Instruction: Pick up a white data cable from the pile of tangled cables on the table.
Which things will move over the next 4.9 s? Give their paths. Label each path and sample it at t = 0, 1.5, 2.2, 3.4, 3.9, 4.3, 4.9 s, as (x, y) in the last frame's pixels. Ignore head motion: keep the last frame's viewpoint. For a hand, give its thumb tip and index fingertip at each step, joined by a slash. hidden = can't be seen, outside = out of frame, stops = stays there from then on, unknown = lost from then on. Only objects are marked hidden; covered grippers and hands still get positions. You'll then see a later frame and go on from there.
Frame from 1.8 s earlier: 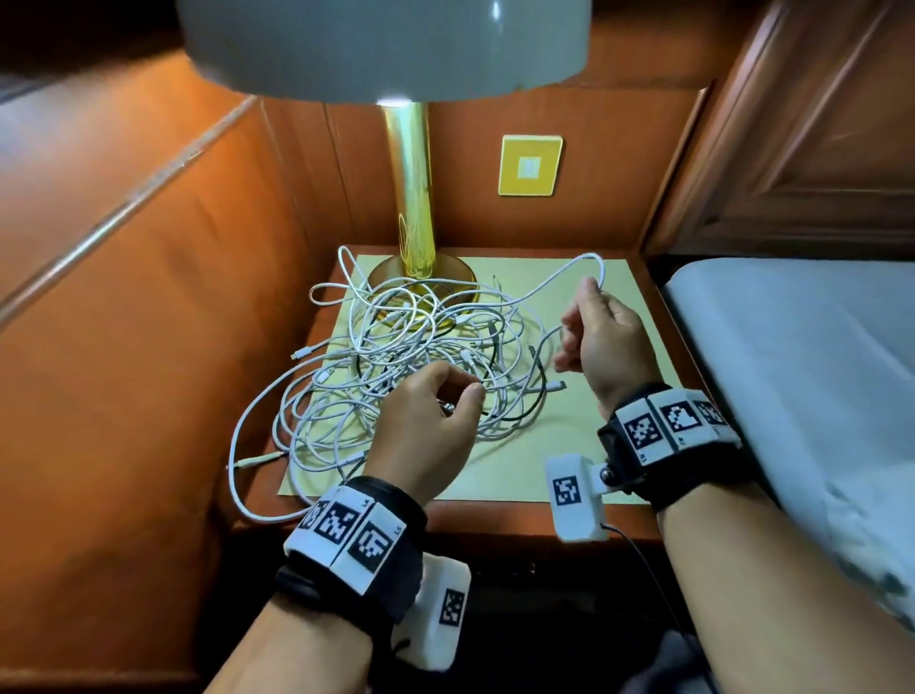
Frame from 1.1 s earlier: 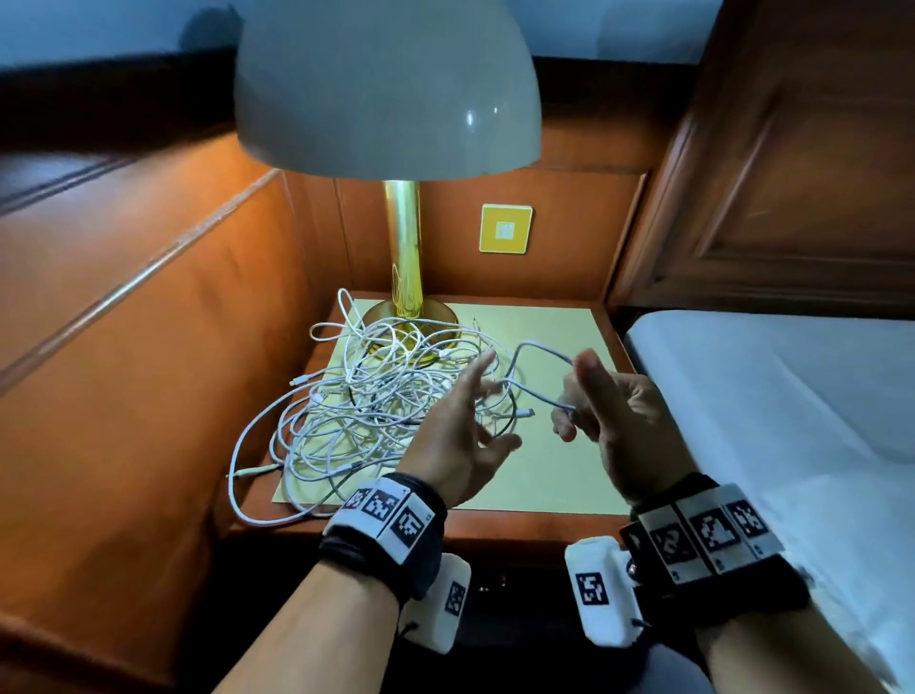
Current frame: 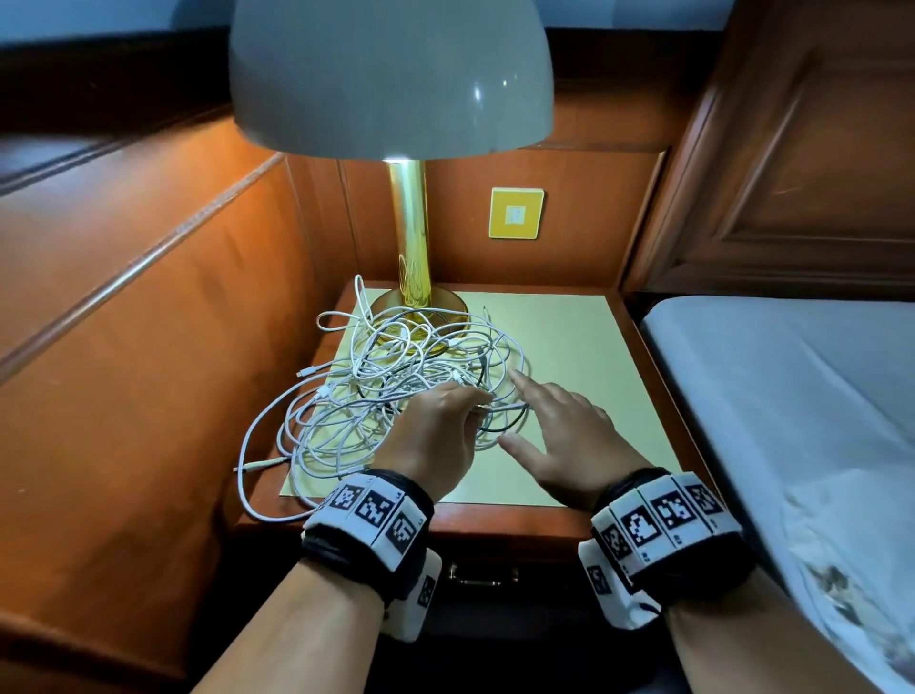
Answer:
white data cable: (497, 405) (513, 385) (522, 350) (574, 326) (545, 314) (558, 329) outside
left hand: (477, 407)/(490, 399) (420, 391)/(429, 377) (387, 394)/(402, 373) (409, 416)/(416, 383) (410, 342)/(409, 319) (410, 354)/(411, 321) (512, 574)/(544, 571)
right hand: (498, 431)/(506, 368) (521, 420)/(517, 419) (539, 343)/(522, 368) (589, 333)/(585, 352) (573, 345)/(549, 359) (583, 366)/(555, 375) (631, 590)/(604, 584)

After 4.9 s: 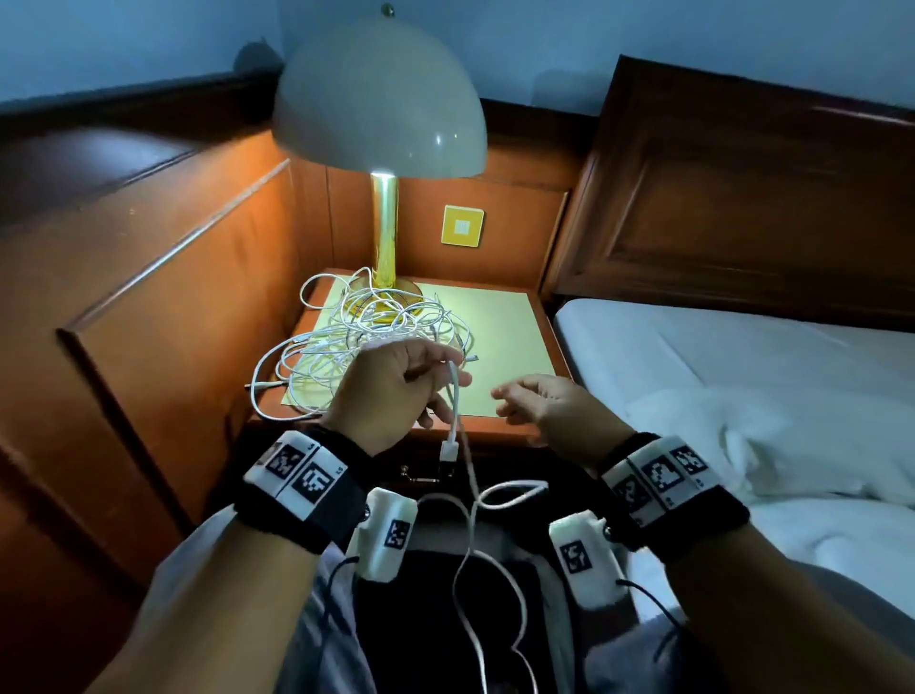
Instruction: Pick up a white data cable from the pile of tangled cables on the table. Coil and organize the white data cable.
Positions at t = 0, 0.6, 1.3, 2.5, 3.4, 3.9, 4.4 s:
white data cable: (469, 465) (529, 375) (541, 389) (557, 343) (534, 394) (527, 389) (537, 393)
left hand: (446, 369)/(460, 363) (530, 388)/(516, 392) (527, 385)/(540, 388) (479, 359)/(473, 358) (520, 363)/(531, 382) (526, 362)/(536, 372) (521, 374)/(534, 381)
right hand: (502, 385)/(493, 399) (634, 343)/(625, 352) (548, 395)/(536, 391) (606, 368)/(603, 382) (556, 373)/(544, 391) (549, 385)/(541, 382) (546, 378)/(548, 383)

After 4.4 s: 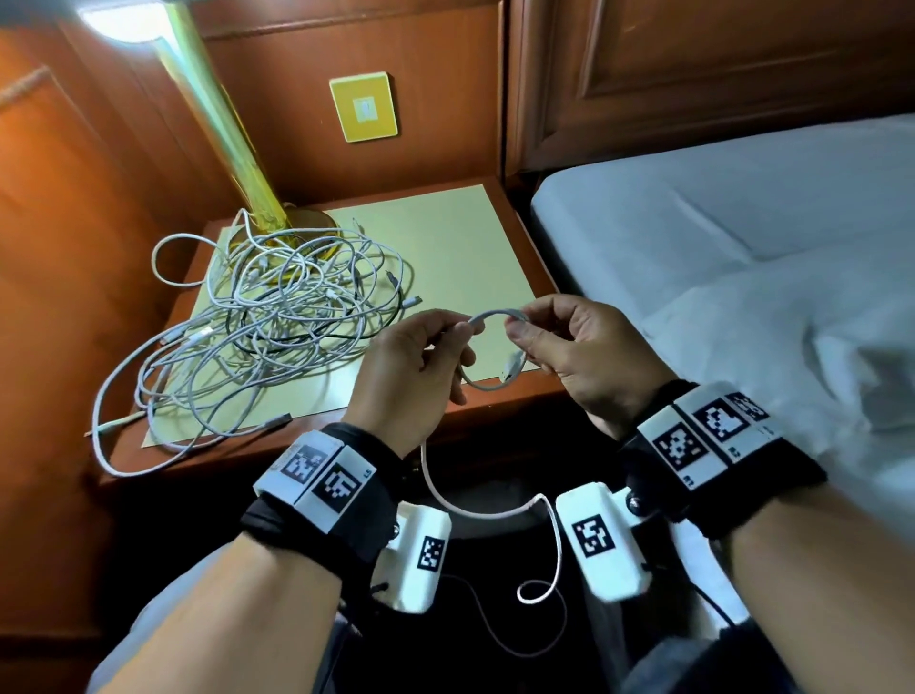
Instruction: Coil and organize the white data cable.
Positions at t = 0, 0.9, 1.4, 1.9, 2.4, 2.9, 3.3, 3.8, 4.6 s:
white data cable: (493, 352) (492, 335) (495, 344) (494, 332) (509, 268) (494, 353) (495, 334) (494, 345) (495, 355)
left hand: (462, 327)/(484, 334) (456, 321)/(475, 313) (456, 317)/(471, 304) (458, 316)/(474, 291) (448, 355)/(469, 343) (487, 362)/(464, 352) (496, 352)/(477, 304) (488, 336)/(480, 312) (479, 328)/(476, 352)
right hand: (504, 324)/(508, 331) (522, 312)/(498, 319) (524, 311)/(504, 339) (531, 302)/(527, 323) (537, 287)/(526, 299) (506, 349)/(517, 379) (515, 307)/(528, 337) (512, 314)/(507, 350) (502, 317)/(497, 350)

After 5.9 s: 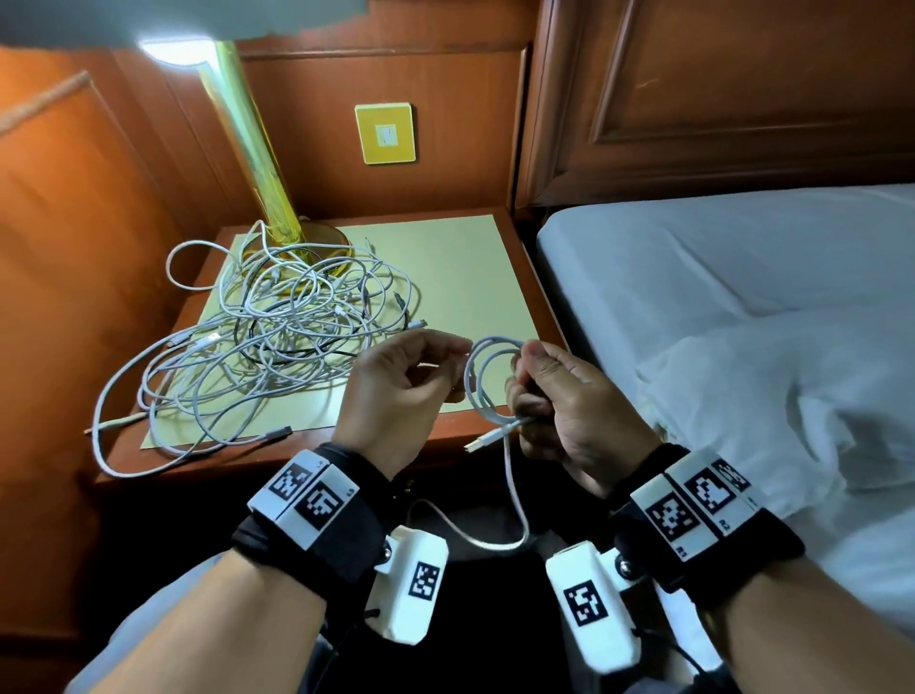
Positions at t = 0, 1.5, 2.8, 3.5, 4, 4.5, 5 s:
white data cable: (495, 382) (489, 371) (521, 340) (535, 325) (553, 317) (569, 326) (587, 323)
left hand: (458, 363)/(471, 351) (486, 381)/(483, 319) (460, 356)/(465, 345) (430, 343)/(418, 332) (445, 342)/(432, 343) (439, 344)/(440, 349) (450, 373)/(418, 400)
right hand: (528, 339)/(529, 381) (509, 351)/(508, 384) (567, 309)/(554, 341) (594, 291)/(580, 330) (609, 287)/(593, 323) (618, 288)/(609, 312) (642, 281)/(632, 303)

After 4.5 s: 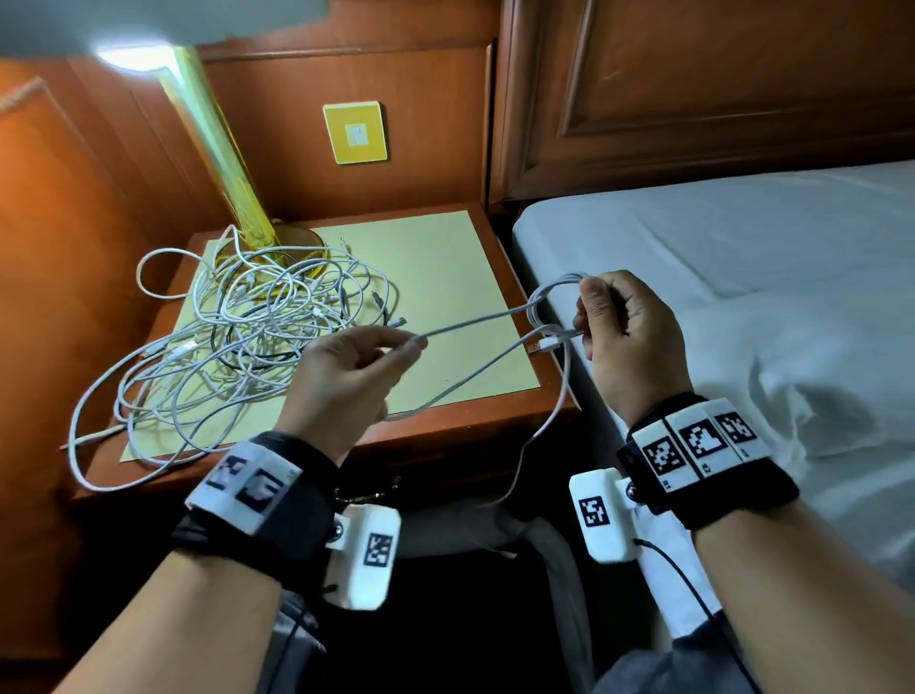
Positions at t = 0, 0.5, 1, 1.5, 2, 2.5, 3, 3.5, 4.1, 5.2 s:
white data cable: (540, 318) (557, 314) (550, 320) (539, 327) (474, 384) (583, 319) (514, 344) (484, 360) (526, 337) (478, 356)
left hand: (415, 342)/(416, 347) (428, 370)/(397, 397) (405, 385)/(389, 409) (388, 373)/(388, 337) (489, 399)/(469, 416) (453, 423)/(444, 427) (378, 435)/(420, 417) (498, 410)/(469, 400) (452, 374)/(445, 367) (455, 373)/(434, 381)
right hand: (585, 279)/(578, 303) (608, 271)/(600, 292) (594, 275)/(588, 303) (578, 282)/(570, 317) (488, 334)/(487, 356) (648, 258)/(631, 297) (551, 290)/(542, 317) (511, 308)/(504, 339) (567, 285)/(558, 317) (508, 327)/(496, 353)

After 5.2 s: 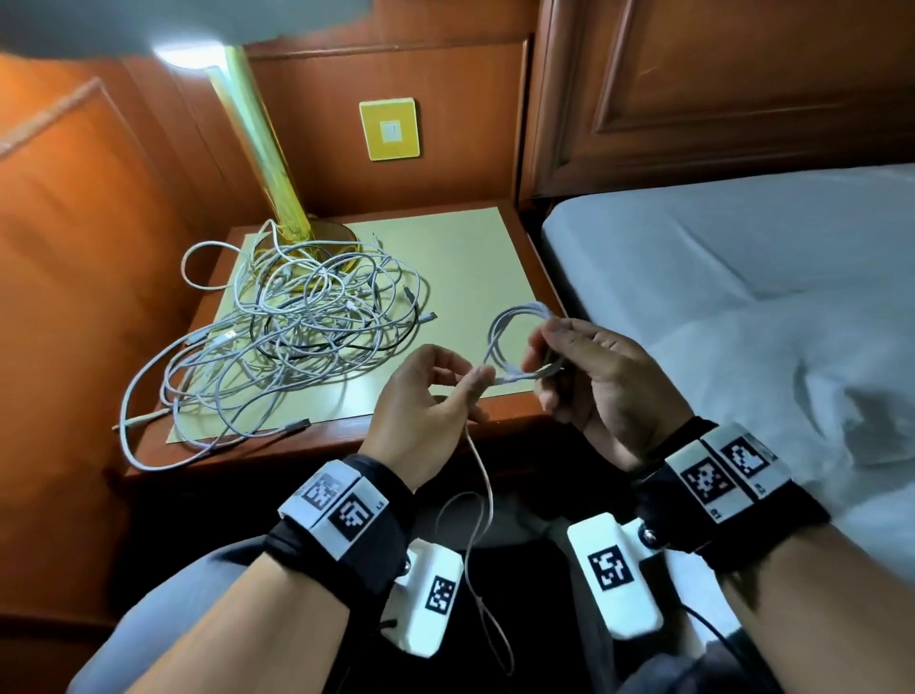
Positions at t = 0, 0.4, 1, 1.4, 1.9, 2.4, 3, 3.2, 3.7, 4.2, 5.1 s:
white data cable: (515, 351) (523, 353) (504, 386) (505, 381) (552, 306) (529, 379) (650, 312) (636, 311) (566, 311) (560, 325) (509, 369)
left hand: (490, 367)/(469, 374) (515, 424)/(524, 420) (486, 373)/(501, 364) (487, 369)/(504, 350) (469, 397)/(492, 393) (479, 405)/(471, 402) (379, 311)/(370, 339) (361, 341)/(357, 328) (439, 336)/(464, 320) (464, 396)/(446, 456) (480, 360)/(497, 352)
right hand: (546, 322)/(534, 347) (531, 338)/(517, 354) (531, 347)/(531, 383) (529, 341)/(527, 380) (574, 303)/(555, 333) (516, 373)/(528, 394) (697, 269)/(696, 315) (678, 269)/(684, 320) (598, 285)/(616, 340) (593, 289)/(612, 340) (534, 338)/(524, 372)

